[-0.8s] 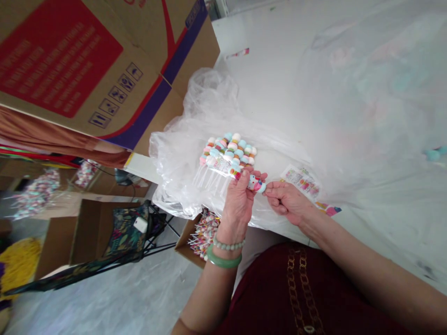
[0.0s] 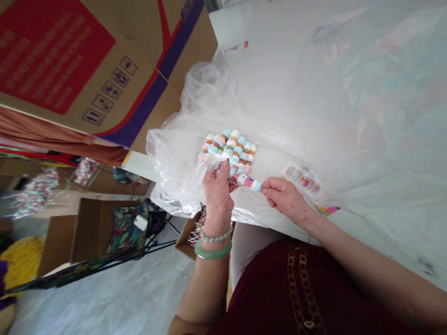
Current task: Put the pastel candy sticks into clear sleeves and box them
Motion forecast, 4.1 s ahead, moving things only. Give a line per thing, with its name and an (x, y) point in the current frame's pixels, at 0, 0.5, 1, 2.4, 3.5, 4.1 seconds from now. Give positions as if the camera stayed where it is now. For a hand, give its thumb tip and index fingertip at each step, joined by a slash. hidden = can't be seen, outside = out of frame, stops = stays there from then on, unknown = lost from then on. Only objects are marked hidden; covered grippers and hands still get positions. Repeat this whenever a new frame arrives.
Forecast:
pastel candy stick: (244, 181) (248, 175) (247, 177) (239, 169) (244, 197) (240, 190)
clear printed sleeve: (227, 170) (233, 162) (233, 166) (235, 167) (243, 196) (237, 188)
left hand: (229, 160)/(228, 158) (246, 164)/(244, 161) (240, 164)/(242, 163) (248, 170)/(250, 169) (246, 192)/(259, 194) (251, 192)/(267, 196)
right hand: (263, 191)/(265, 197) (262, 192)/(267, 199) (260, 195)/(262, 198) (259, 189)/(261, 196) (267, 210)/(259, 196) (266, 203)/(263, 204)

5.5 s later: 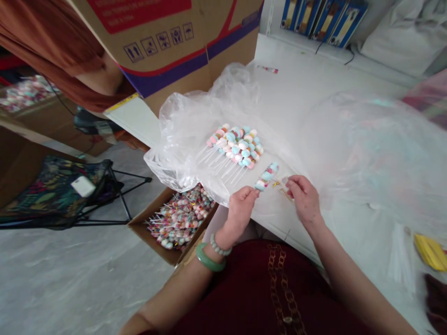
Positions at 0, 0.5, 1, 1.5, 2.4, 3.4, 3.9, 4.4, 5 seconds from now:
pastel candy stick: (266, 178) (254, 177) (269, 179) (271, 189) (245, 208) (202, 196) hidden hidden hidden
clear printed sleeve: (267, 176) (256, 175) (270, 177) (272, 189) (244, 206) (202, 196) hidden hidden hidden
clear printed sleeve: hidden hidden hidden hidden hidden (296, 199) (279, 191) (212, 189) (211, 185)
gold twist tie: hidden (283, 196) (262, 193) hidden hidden hidden hidden hidden hidden
left hand: (260, 192)/(257, 202) (252, 192)/(251, 198) (267, 194)/(262, 202) (265, 193)/(263, 205) (238, 189)/(253, 197) (206, 214)/(206, 205) (275, 198)/(276, 193) (217, 179)/(217, 182) (209, 178)/(211, 179)
right hand: (289, 183)/(286, 182) (288, 200)/(286, 204) (267, 195)/(258, 191) (264, 200)/(263, 188) (248, 194)/(252, 201) (300, 193)/(302, 193) (286, 185)/(286, 191) (235, 160)/(236, 170) (248, 177)/(249, 181)

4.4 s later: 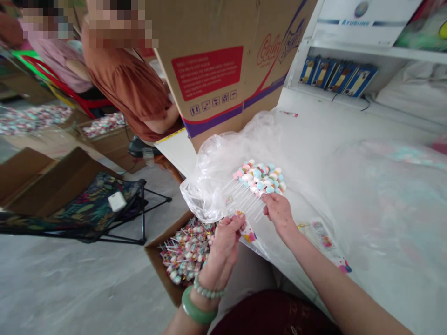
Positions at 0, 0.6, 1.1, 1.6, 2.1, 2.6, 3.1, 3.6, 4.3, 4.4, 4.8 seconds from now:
pastel candy stick: (270, 187) (272, 196) (275, 229) (278, 230) (279, 230) (277, 228) (280, 228) (274, 227) (268, 227) stops
clear printed sleeve: (241, 224) (240, 219) (245, 209) (251, 205) (252, 208) (258, 210) (270, 211) (266, 209) (261, 212) (261, 211) (258, 208)
left hand: (248, 216)/(246, 217) (239, 213)/(240, 213) (241, 204)/(240, 203) (255, 202)/(255, 204) (256, 206)/(253, 209) (263, 206)/(265, 209) (276, 212)/(279, 219) (270, 208)/(274, 212) (263, 202)/(269, 210) (263, 204)/(269, 211) (258, 203)/(267, 208)
right hand: (263, 196)/(263, 205) (277, 216)/(277, 220) (303, 261)/(297, 262) (309, 262)/(302, 262) (307, 258)/(302, 261) (303, 258)/(298, 259) (296, 256)/(294, 261) (289, 256)/(286, 259) (284, 257)/(282, 259) (285, 251)/(282, 254) (291, 249)/(286, 252)

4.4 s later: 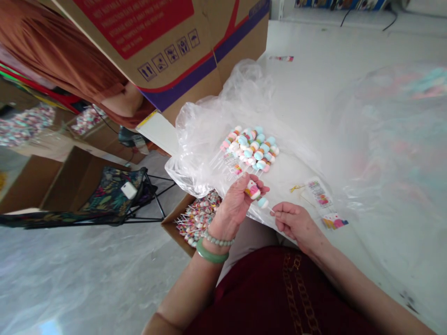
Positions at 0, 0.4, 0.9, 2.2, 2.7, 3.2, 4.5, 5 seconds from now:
pastel candy stick: (256, 194) (256, 192) (255, 192) (259, 188) (260, 191) (260, 189) stops
clear printed sleeve: (245, 180) (243, 178) (245, 177) (245, 178) (247, 178) (249, 178) (256, 182) (256, 183)
left hand: (246, 173)/(254, 179) (243, 172)/(253, 176) (247, 172)/(259, 179) (250, 170)/(256, 173) (250, 170)/(259, 175) (256, 172)/(262, 175) (259, 175)/(268, 184) (260, 176)/(268, 186)
right hand: (274, 214)/(272, 218) (280, 212)/(276, 215) (273, 220)/(276, 219) (280, 212)/(279, 211) (282, 217)/(281, 214) (279, 211)/(275, 214) (284, 205)/(278, 209) (281, 205)/(274, 207)

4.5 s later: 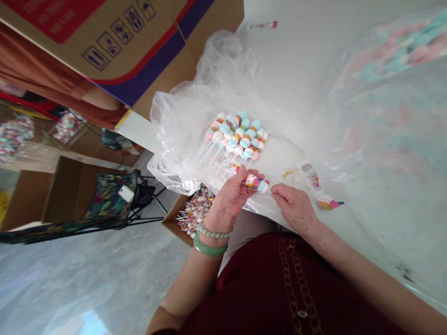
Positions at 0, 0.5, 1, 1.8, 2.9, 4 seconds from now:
pastel candy stick: (252, 180) (251, 180) (252, 177) (245, 179) (238, 170) (260, 189)
clear printed sleeve: (242, 173) (242, 175) (248, 174) (240, 175) (235, 167) (259, 186)
left hand: (245, 166)/(256, 173) (245, 167)/(255, 176) (255, 171)/(263, 177) (226, 159)/(233, 159) (260, 179)/(265, 182) (264, 207)/(267, 222)
right hand: (274, 194)/(270, 198) (271, 194)/(265, 197) (267, 192)/(268, 198) (266, 195)/(264, 200) (269, 195)/(257, 193) (261, 201)/(262, 190)

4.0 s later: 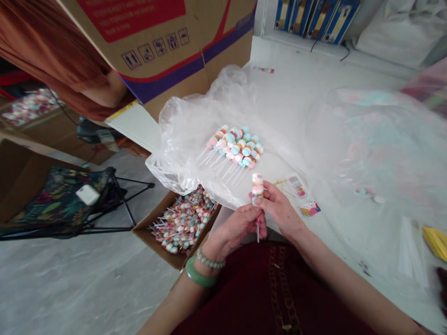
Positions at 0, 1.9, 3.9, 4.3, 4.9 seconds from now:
pastel candy stick: (258, 191) (275, 228) hidden hidden hidden
clear printed sleeve: (258, 188) (278, 229) hidden hidden hidden
clear printed sleeve: hidden hidden (300, 194) (272, 194) (222, 189)
left hand: (261, 206)/(262, 220) (258, 222)/(251, 228) (260, 212)/(263, 212) (279, 196)/(278, 203) (225, 180)/(225, 187)
right hand: (258, 200)/(259, 192) (259, 226)/(261, 226) (312, 188)/(314, 188) (273, 190)/(276, 197) (239, 167)/(241, 175)

